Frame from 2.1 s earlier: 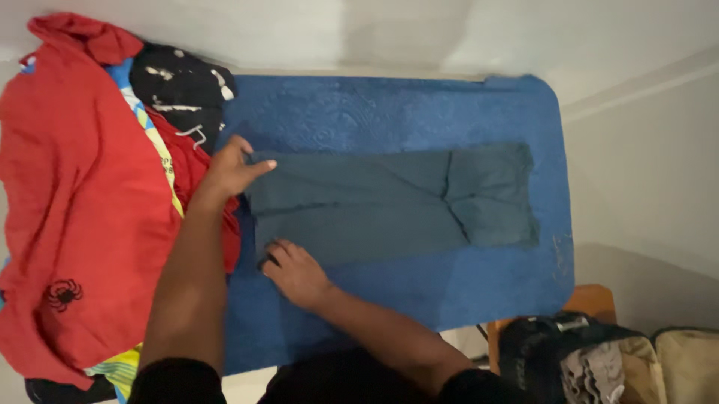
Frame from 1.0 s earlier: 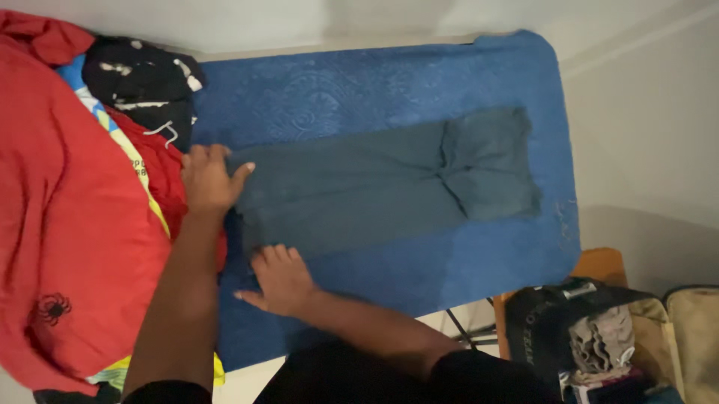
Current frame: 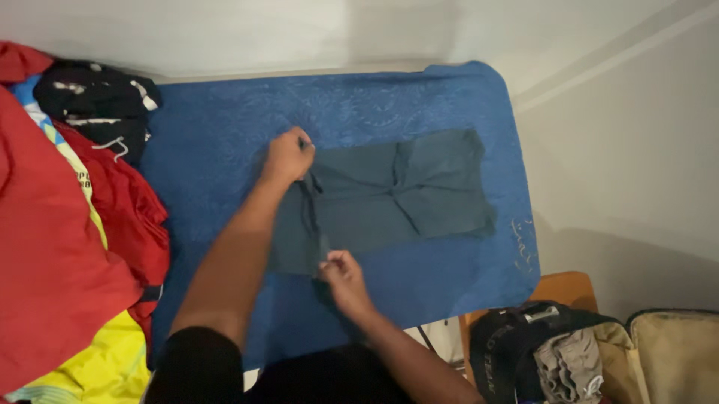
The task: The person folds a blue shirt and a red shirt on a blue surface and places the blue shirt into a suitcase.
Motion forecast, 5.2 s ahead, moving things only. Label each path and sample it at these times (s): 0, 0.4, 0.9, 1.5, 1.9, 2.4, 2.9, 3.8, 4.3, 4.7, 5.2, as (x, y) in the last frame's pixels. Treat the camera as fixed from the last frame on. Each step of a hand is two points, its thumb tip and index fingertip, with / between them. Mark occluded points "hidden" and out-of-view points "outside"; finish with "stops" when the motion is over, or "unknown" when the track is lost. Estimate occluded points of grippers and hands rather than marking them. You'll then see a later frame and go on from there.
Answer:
dark blue T-shirt: (380, 200) (381, 196) (380, 191) (386, 189) (385, 191) (400, 192) (409, 191) (411, 189) (447, 192) (437, 195) (433, 200)
left hand: (312, 141)/(307, 134) (309, 145)/(305, 140) (313, 157)/(310, 148) (296, 153)/(296, 139) (292, 163)/(271, 152) (373, 130)/(360, 136) (376, 159)/(361, 143) (354, 153)/(336, 140) (463, 137)/(451, 120) (454, 143)/(453, 131) (454, 157)/(444, 134)
right hand: (325, 258)/(325, 256) (315, 245)/(331, 225) (338, 238)/(346, 234) (300, 280)/(306, 256) (282, 269)/(291, 257) (394, 244)/(392, 236) (383, 245)/(389, 244) (358, 251)/(364, 239) (469, 236)/(467, 228) (468, 231)/(477, 225) (459, 230)/(464, 227)

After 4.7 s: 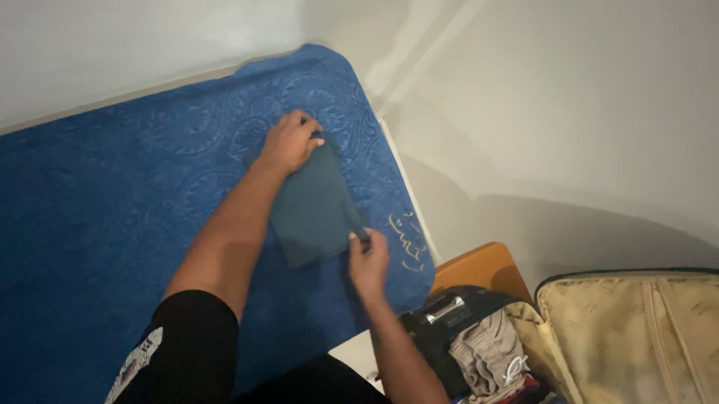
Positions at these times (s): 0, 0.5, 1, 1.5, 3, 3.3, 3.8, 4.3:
dark blue T-shirt: (312, 202) (312, 207) (331, 222) (318, 222) (301, 230) (310, 270) (334, 331) outside
left hand: (320, 142)/(318, 129) (325, 157)/(316, 133) (326, 167)/(338, 161) (309, 236)/(290, 209) (259, 233)/(255, 226) (251, 266)/(249, 246) (278, 326)/(293, 305) outside/(409, 384)
right hand: (352, 235)/(365, 227) (342, 236)/(355, 230) (299, 285)/(308, 265) (313, 186)/(316, 158) (343, 209)/(346, 193) (371, 257)/(382, 241) (419, 347)/(419, 321) outside

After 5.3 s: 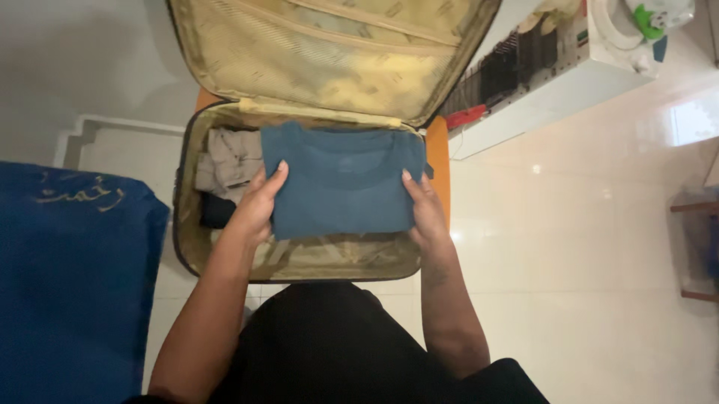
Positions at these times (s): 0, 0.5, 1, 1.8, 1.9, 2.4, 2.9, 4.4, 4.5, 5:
dark blue T-shirt: (343, 182) (362, 178) (367, 184) (347, 216) stops
left hand: (283, 162)/(289, 152) (322, 164)/(307, 145) (369, 191)/(354, 155) (318, 230)/(301, 194) (284, 255)/(260, 217) outside outside unknown
right hand: (406, 171)/(401, 159) (416, 167)/(413, 164) (389, 179)/(408, 153) (359, 204)/(379, 172) (335, 225)/(353, 188) (140, 331)/(144, 273) outside unknown

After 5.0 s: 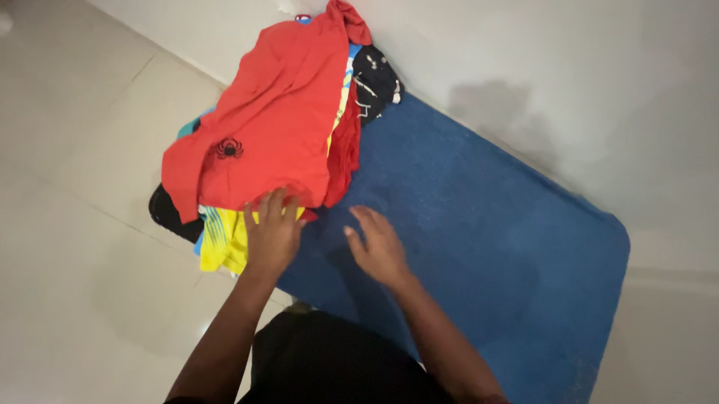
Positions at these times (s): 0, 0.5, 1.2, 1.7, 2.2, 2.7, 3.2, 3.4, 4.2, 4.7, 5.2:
red T-shirt with spider print: (275, 126) (284, 131) (352, 120) (437, 222) (546, 277) (523, 248) (530, 272) (503, 271) (470, 265) (495, 266) (473, 261)
left hand: (305, 225)/(296, 198) (293, 205)/(285, 199) (417, 201)/(415, 192) (404, 210)/(433, 196) (559, 194)/(542, 180) (558, 128)/(538, 119) (431, 243)/(433, 231) (446, 291)/(446, 277) (560, 380)/(554, 375) (583, 385)/(586, 373) (541, 317)/(544, 306)
right hand: (350, 229)/(356, 207) (305, 217)/(320, 193) (381, 207)/(390, 183) (628, 291)/(612, 297) outside (668, 346)/(674, 345) outside outside (583, 253)/(585, 231) (618, 250)/(625, 228) (587, 263)/(608, 257)

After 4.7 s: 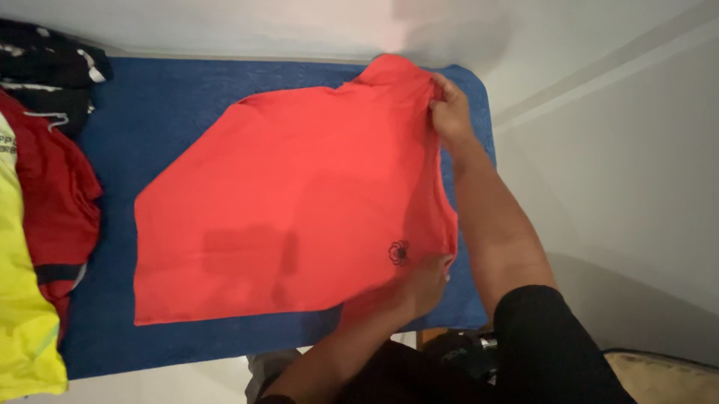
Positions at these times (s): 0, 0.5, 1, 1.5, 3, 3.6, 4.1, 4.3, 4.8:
red T-shirt with spider print: (303, 202) (299, 201) (302, 199) (304, 189) (295, 197) (295, 195) (290, 193) (290, 192) (293, 200)
left hand: (446, 275)/(450, 259) (367, 235)/(369, 219) (204, 140)/(183, 126) (206, 89)/(202, 110) (181, 312)/(171, 323) (181, 305)/(164, 314) (178, 307)/(159, 319) (178, 305)/(161, 312) (178, 312)/(167, 321)
right hand: (431, 104)/(426, 73) (415, 135)/(435, 114) (408, 185)/(422, 188) (413, 179)/(427, 176) (441, 267)/(440, 267) (442, 277)/(440, 272) (436, 280)/(450, 263) (444, 284)/(439, 277) (438, 197)/(448, 197)

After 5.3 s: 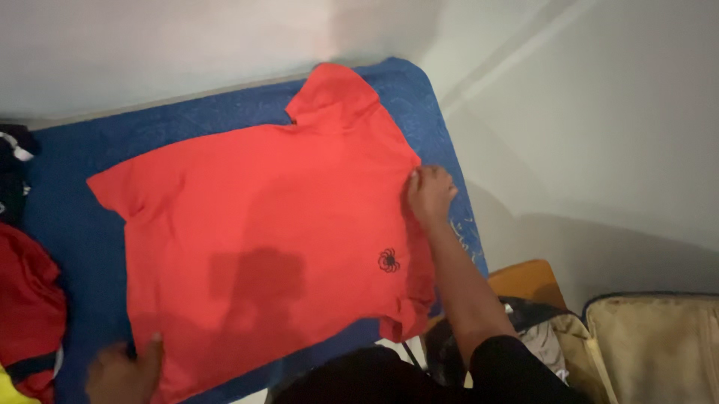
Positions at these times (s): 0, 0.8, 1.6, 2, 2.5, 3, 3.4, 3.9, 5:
red T-shirt with spider print: (275, 241) (277, 225) (262, 232) (264, 232) (275, 230) (274, 227) (267, 208) (266, 198) (268, 204)
left hand: (161, 338)/(127, 348) (114, 141)/(99, 146) (391, 332)/(389, 308) (389, 351)/(403, 327) (279, 334)/(275, 327) (180, 365)/(158, 379) (112, 294)/(108, 285) (147, 270)/(116, 275) (226, 265)/(211, 264)
right hand: (414, 175)/(419, 169) (376, 65)/(378, 63) (402, 296)/(430, 287) (434, 300)/(427, 300) (428, 327)/(424, 310) (428, 313)/(420, 298) (437, 213)/(443, 214) (413, 194)/(426, 182) (368, 219)/(371, 211)

